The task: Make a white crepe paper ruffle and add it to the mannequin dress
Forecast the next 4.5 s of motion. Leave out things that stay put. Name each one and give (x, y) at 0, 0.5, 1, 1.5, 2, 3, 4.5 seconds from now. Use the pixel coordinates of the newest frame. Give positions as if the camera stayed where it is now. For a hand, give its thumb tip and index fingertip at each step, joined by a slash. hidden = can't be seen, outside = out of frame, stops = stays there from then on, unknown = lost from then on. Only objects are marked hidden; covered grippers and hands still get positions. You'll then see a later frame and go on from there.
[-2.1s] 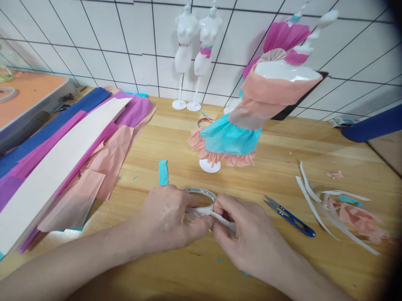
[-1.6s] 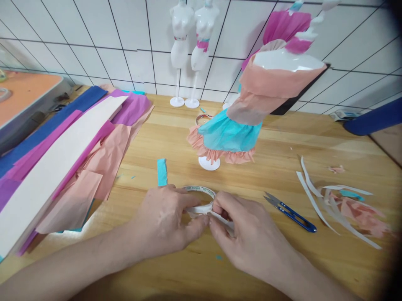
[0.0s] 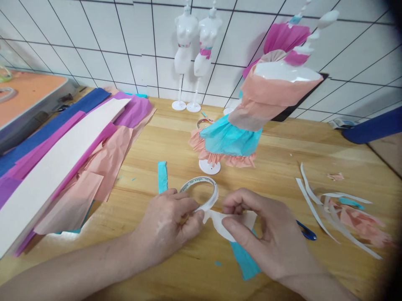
white double-sided tape roll: (199, 194) (200, 198) (200, 197) (200, 197) (203, 203) stops
white crepe paper ruffle strip: (222, 222) (215, 224) (214, 222) (224, 222) (208, 219) (212, 221) (224, 227)
left hand: (201, 210)/(194, 226) (200, 212)/(190, 229) (203, 212)/(191, 230) (213, 222)/(195, 231) (194, 181)/(191, 212) (210, 217)/(209, 227) (208, 222)/(208, 237)
right hand: (226, 213)/(229, 219) (221, 218)/(220, 231) (217, 216)/(219, 228) (217, 212)/(231, 228) (215, 208)/(213, 211) (219, 209)/(213, 201) (221, 222)/(221, 234)

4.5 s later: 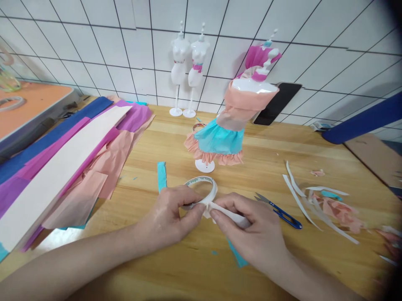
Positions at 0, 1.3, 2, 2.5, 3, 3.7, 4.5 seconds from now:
left hand: (203, 206)/(204, 220) (205, 209)/(201, 227) (202, 204)/(197, 222) (205, 207)/(207, 218) (205, 209)/(207, 221) (207, 208)/(196, 220) (200, 207)/(196, 218)
right hand: (214, 208)/(215, 218) (215, 214)/(211, 227) (215, 208)/(214, 211) (215, 210)/(212, 215) (213, 206)/(219, 217) (208, 206)/(218, 210) (212, 206)/(214, 216)

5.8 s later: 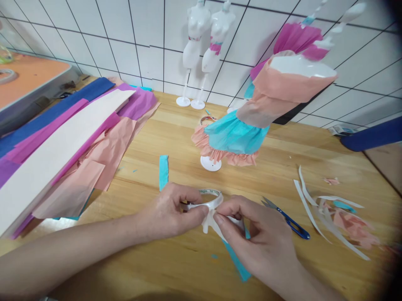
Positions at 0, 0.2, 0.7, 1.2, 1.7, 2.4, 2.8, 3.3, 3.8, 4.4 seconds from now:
left hand: (209, 210)/(199, 223) (209, 212)/(198, 223) (211, 214)/(194, 228) (205, 216)/(190, 221) (201, 210)/(194, 220) (204, 211)/(195, 223) (205, 212)/(194, 225) (204, 214)/(190, 225) (205, 215)/(194, 227) (213, 220)/(196, 221)
right hand: (220, 212)/(222, 225) (220, 212)/(222, 226) (218, 213)/(225, 219) (215, 215)/(217, 213) (220, 215)/(224, 221) (220, 216)/(224, 228) (221, 219)/(224, 236) (223, 214)/(223, 226) (220, 211)/(222, 215) (212, 212)/(213, 215)

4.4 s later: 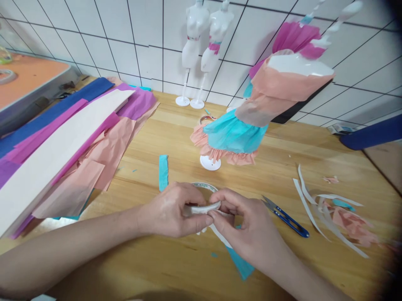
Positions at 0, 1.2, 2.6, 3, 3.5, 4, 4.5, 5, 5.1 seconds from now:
white crepe paper ruffle strip: (214, 227) (214, 216) (217, 220) (216, 217) (215, 217) (224, 221) (217, 217) (217, 218) (216, 221)
left hand: (213, 219)/(196, 220) (209, 211)/(190, 219) (209, 208)/(200, 217) (208, 207)/(204, 214) (209, 210)/(205, 217) (209, 209)/(205, 216) (209, 212)/(205, 219) (212, 214)/(198, 223) (212, 217)/(194, 225)
right hand: (211, 211)/(212, 214) (216, 208)/(221, 222) (223, 210)/(220, 206) (220, 209)/(224, 220) (221, 211)/(221, 222) (219, 215)/(217, 225) (220, 210)/(222, 219) (217, 211)/(225, 224) (217, 211)/(225, 225)

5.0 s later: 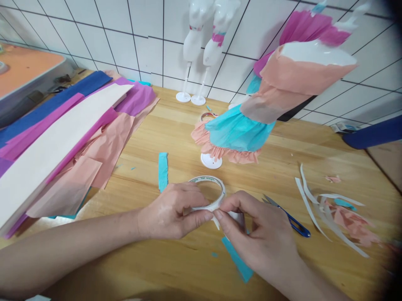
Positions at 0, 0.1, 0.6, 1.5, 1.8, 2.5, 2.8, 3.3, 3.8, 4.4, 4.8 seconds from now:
left hand: (214, 215)/(199, 224) (214, 218)/(195, 226) (211, 209)/(201, 220) (212, 213)/(201, 223) (212, 214)/(198, 224) (211, 220)/(195, 228) (217, 211)/(196, 220) (214, 207)/(197, 221) (211, 211)/(192, 222) (212, 217)/(196, 226) (212, 221)/(195, 231)
right hand: (219, 211)/(227, 225) (218, 211)/(227, 226) (226, 209)/(235, 219) (225, 215)/(223, 227) (223, 211)/(229, 224) (217, 213)/(210, 204) (216, 207)/(209, 204) (221, 205)/(218, 194) (225, 218)/(227, 234) (220, 213)/(222, 226) (220, 211)/(234, 227)

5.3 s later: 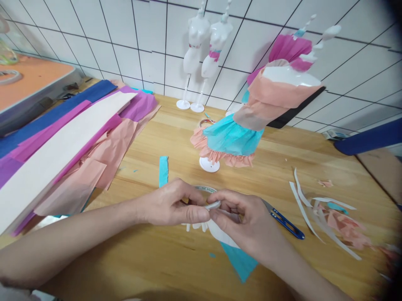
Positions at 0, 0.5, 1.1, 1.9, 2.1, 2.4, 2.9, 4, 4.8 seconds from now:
white double-sided tape roll: (202, 197) (201, 189) (202, 199) (203, 196) (202, 195) (201, 193) (202, 193) (203, 199) (200, 181)
white crepe paper ruffle strip: (212, 227) (214, 215) (211, 220) (212, 220) (211, 218) (212, 217) (211, 217) (207, 222) (210, 205)
left hand: (214, 221)/(192, 222) (205, 204)/(195, 215) (208, 214)/(195, 223) (208, 215)/(198, 223) (207, 212)/(199, 221) stops
right hand: (210, 210)/(208, 213) (219, 208)/(220, 210) (222, 210)/(226, 223) (219, 211)/(220, 224) (219, 212)/(222, 224) (215, 213)/(217, 223) (216, 211)/(221, 224) (209, 214)/(213, 210) (209, 198)/(213, 196)

